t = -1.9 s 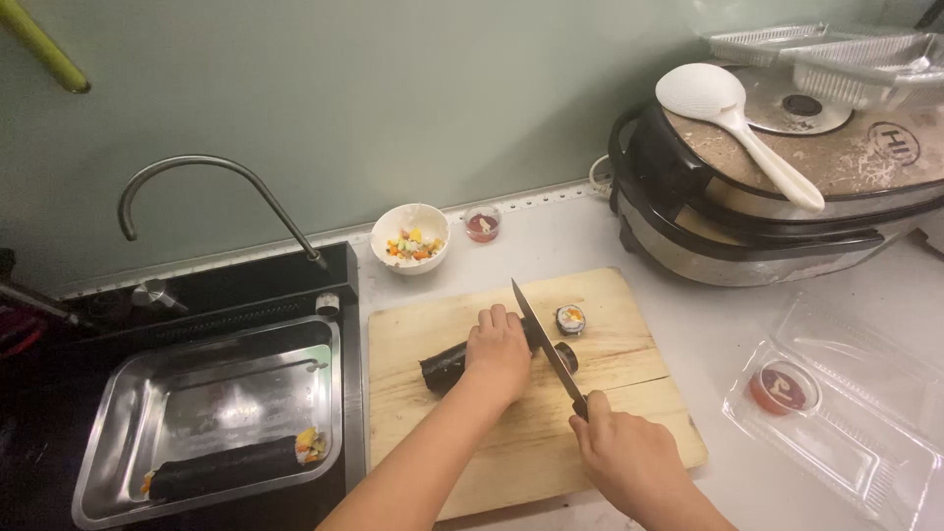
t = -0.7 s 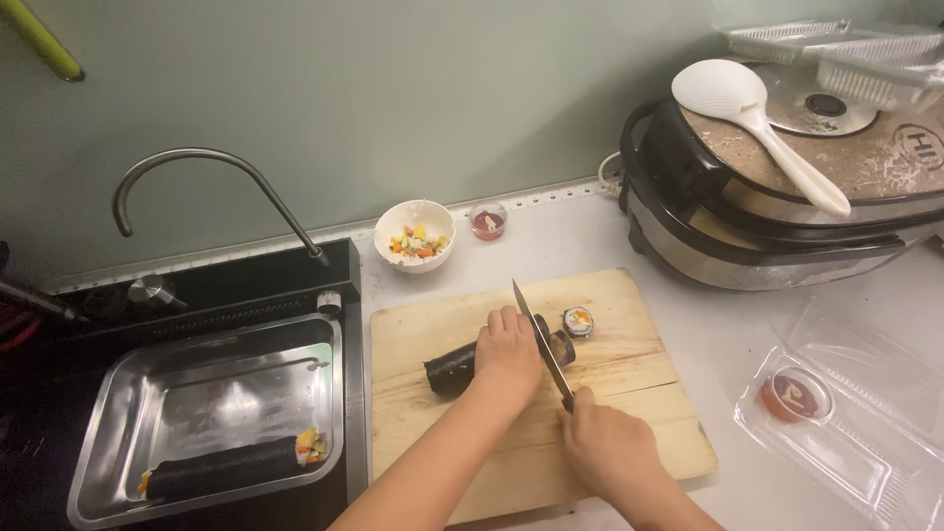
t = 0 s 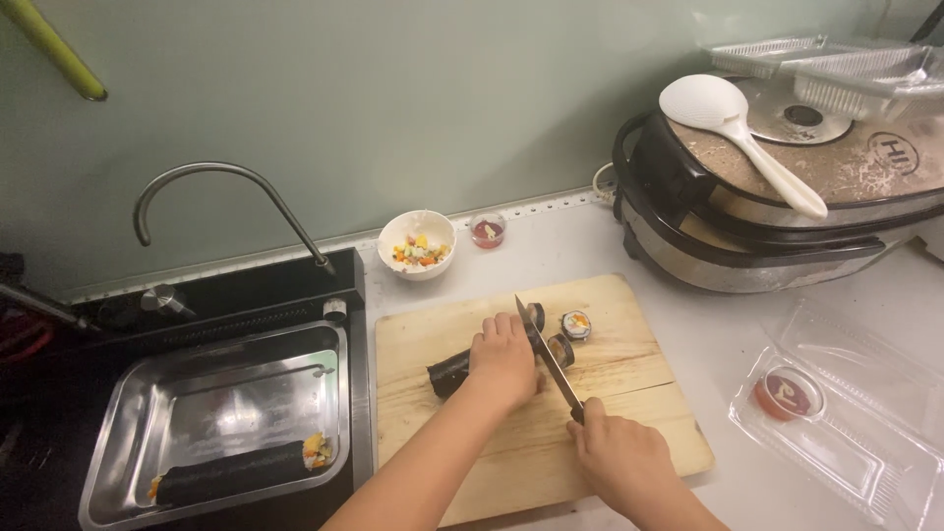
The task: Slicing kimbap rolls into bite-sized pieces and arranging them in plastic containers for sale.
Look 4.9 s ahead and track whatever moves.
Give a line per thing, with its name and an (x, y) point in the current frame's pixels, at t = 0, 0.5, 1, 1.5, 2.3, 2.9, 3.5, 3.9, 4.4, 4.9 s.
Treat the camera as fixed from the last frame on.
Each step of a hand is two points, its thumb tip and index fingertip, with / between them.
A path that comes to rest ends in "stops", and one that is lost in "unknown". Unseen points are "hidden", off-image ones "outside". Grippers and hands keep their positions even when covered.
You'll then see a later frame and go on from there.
black-handled kitchen knife: (555, 369) (554, 368) (524, 328) (524, 335) (554, 392) (562, 377) (537, 358) (539, 371) (537, 369) (554, 407)
left hand: (529, 377)/(508, 323) (521, 366)/(503, 329) (517, 365)/(506, 328) (514, 362)/(503, 330) (514, 359)/(504, 332) (507, 373)/(496, 314) (504, 364)/(499, 334) stops
right hand: (574, 428)/(601, 427) (573, 434)/(601, 438) (542, 380)/(562, 383) (542, 381)/(560, 384) (577, 455)/(604, 458) (584, 441)/(605, 431) (553, 414)/(576, 414) (559, 439)/(583, 436) (554, 428)/(579, 427) (577, 471)/(605, 469)

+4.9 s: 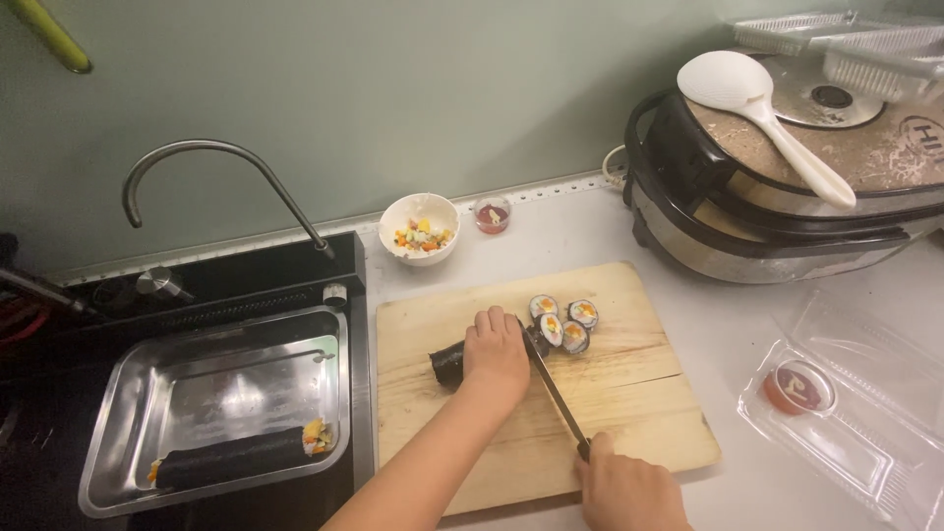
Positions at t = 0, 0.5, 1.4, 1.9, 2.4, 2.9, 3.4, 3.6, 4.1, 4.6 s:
black-handled kitchen knife: (558, 398) (554, 386) (555, 345) (558, 338) (541, 347) (529, 361) (524, 368) (505, 332) stops
left hand: (511, 353)/(502, 324) (505, 359)/(497, 323) (504, 378)/(490, 319) (504, 392)/(500, 352) (499, 369)/(483, 327) (484, 366)/(481, 326) (488, 361)/(479, 329) (491, 359)/(481, 330) stops
right hand: (580, 463)/(608, 462) (580, 451)/(606, 447) (576, 415)/(600, 412) (574, 400)/(597, 414) (559, 409)/(585, 412) (548, 423)/(577, 427) (544, 428)/(568, 426) (518, 382)/(542, 382) (516, 377)/(537, 375) (521, 384)/(542, 386)

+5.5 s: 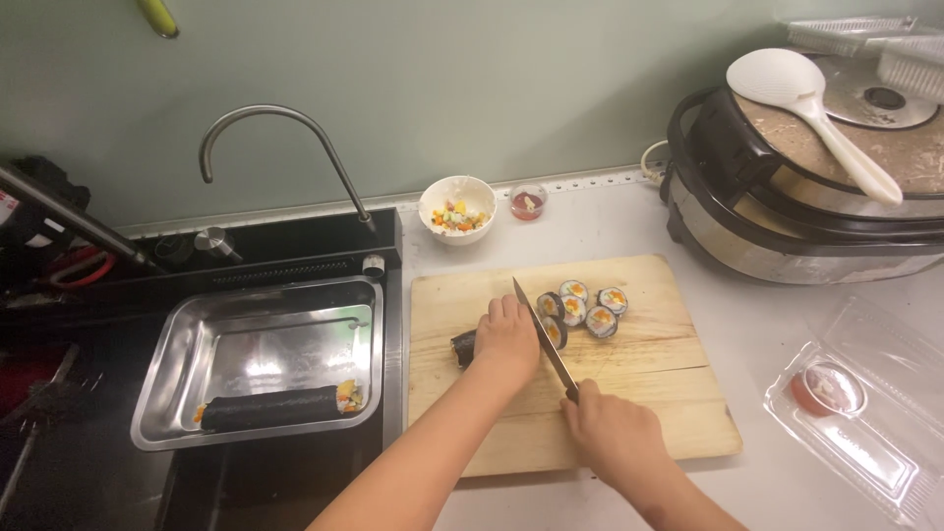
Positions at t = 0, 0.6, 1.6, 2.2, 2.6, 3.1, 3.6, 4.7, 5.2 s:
black-handled kitchen knife: (550, 350) (550, 348) (539, 347) (554, 380) (556, 340) (538, 342) (529, 348) (526, 345) (522, 344)
left hand: (522, 342)/(514, 312) (510, 350)/(505, 317) (512, 345)/(504, 315) (512, 344)/(505, 316) (511, 351)/(491, 299) (505, 355)/(488, 301) (509, 352)/(489, 320) (498, 353)/(490, 319) (499, 354)/(490, 318)
right hand: (569, 406)/(595, 412) (567, 407)/(594, 411) (553, 399)/(579, 405) (573, 439)/(600, 440) (574, 403)/(603, 407) (555, 403)/(583, 407) (547, 411)/(575, 415) (541, 403)/(565, 398) (536, 396)/(561, 396)

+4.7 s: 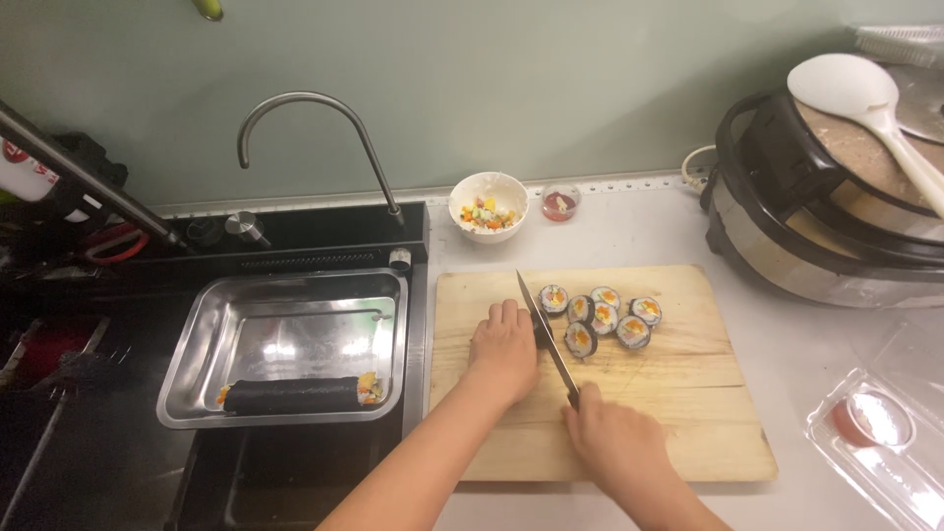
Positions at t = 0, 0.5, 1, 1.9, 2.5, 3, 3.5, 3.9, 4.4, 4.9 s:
black-handled kitchen knife: (553, 350) (549, 349) (568, 387) (541, 340) (529, 323) (526, 326) (545, 365) (561, 349) (560, 339) (529, 352)
seaweed-wrapped kimbap roll: (507, 339) (508, 341) (507, 341) (502, 340) (502, 342) (500, 342) (500, 342) (496, 355) (494, 340) (487, 335)
left hand: (523, 355)/(517, 320) (524, 357)/(516, 319) (535, 360)/(517, 322) (526, 358)/(512, 325) (516, 360)/(509, 323) (519, 355)/(510, 322) (516, 353)/(510, 322) (516, 373)/(499, 334) (508, 365)/(498, 311) (509, 355)/(491, 322)
right hand: (566, 410)/(590, 407) (561, 403)/(586, 405) (587, 451)/(617, 455) (552, 392)/(576, 394) (541, 377)/(563, 380) (540, 380)/(562, 382) (559, 423)/(587, 428) (575, 411)/(601, 416) (570, 397)/(593, 419) (545, 411)/(574, 412)

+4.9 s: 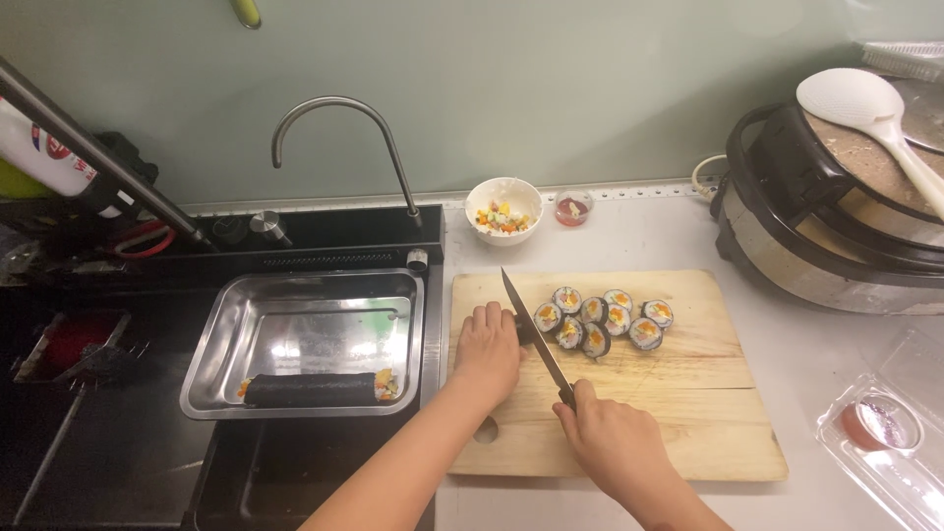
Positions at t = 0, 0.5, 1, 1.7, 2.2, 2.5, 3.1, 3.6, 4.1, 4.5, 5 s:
black-handled kitchen knife: (543, 350) (518, 313) (516, 314) (552, 383) (529, 342) (545, 353) (531, 352) (522, 338) (521, 337) (512, 330) (522, 347)
left hand: (521, 353)/(504, 321) (519, 353)/(504, 319) (513, 349)/(504, 317) (511, 344)/(504, 316) (515, 362)/(504, 323) (506, 360)/(496, 302) (510, 354)/(491, 323) (509, 353)/(490, 318) (500, 349)/(491, 319) (499, 345)/(492, 321) (501, 352)/(493, 325)
right hand: (558, 407)/(586, 409) (528, 358)/(552, 364) (530, 361)/(551, 365) (574, 449)/(598, 447) (545, 392)/(568, 393) (562, 411)/(588, 407) (547, 414)/(576, 419) (534, 394)/(561, 391) (534, 392)/(559, 389) (526, 379)/(549, 380) (540, 402)/(565, 402)

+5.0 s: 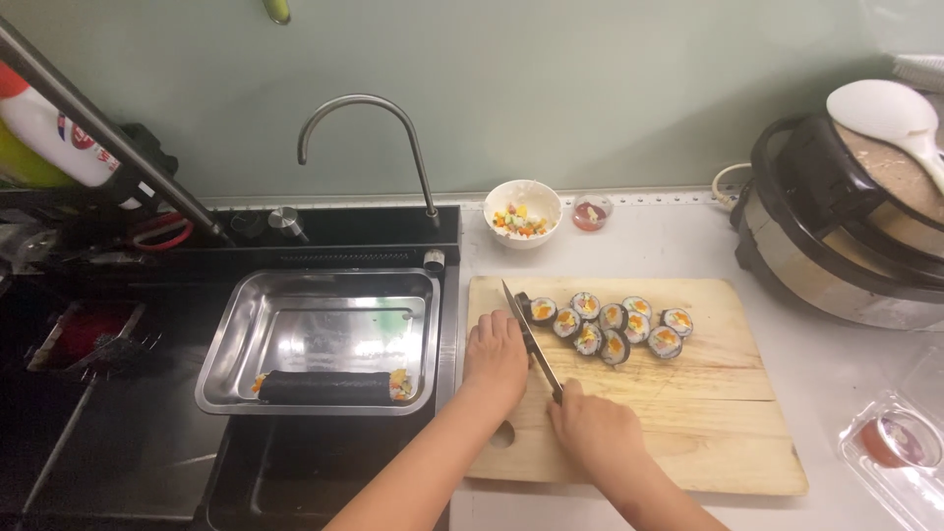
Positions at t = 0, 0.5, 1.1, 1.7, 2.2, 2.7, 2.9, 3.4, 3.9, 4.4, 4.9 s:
black-handled kitchen knife: (537, 351) (547, 342) (535, 357) (514, 328) (511, 325) (515, 336) (523, 350) (541, 383) (549, 382) (530, 361) (519, 365)
seaweed-wrapped kimbap roll: (500, 341) (499, 343) (495, 339) (492, 341) (489, 342) (489, 343) (488, 343) (487, 343) (488, 344) (488, 339) (478, 339)
left hand: (516, 356)/(509, 328) (518, 360)/(497, 324) (511, 363)/(495, 325) (504, 355)/(494, 325) (503, 359)/(492, 325) (499, 359)/(488, 324) (501, 351)/(491, 325) (499, 358)/(492, 329) (511, 372)/(488, 329) (496, 361)/(481, 333) (485, 357)/(474, 324)
right hand: (554, 408)/(580, 408) (561, 402)/(590, 406) (555, 416)/(582, 414) (531, 380)/(555, 382) (526, 377)/(552, 375) (532, 392)/(554, 390) (537, 401)/(562, 398) (563, 450)/(591, 450) (576, 450)/(601, 449) (552, 424)/(578, 419) (536, 423)/(563, 423)

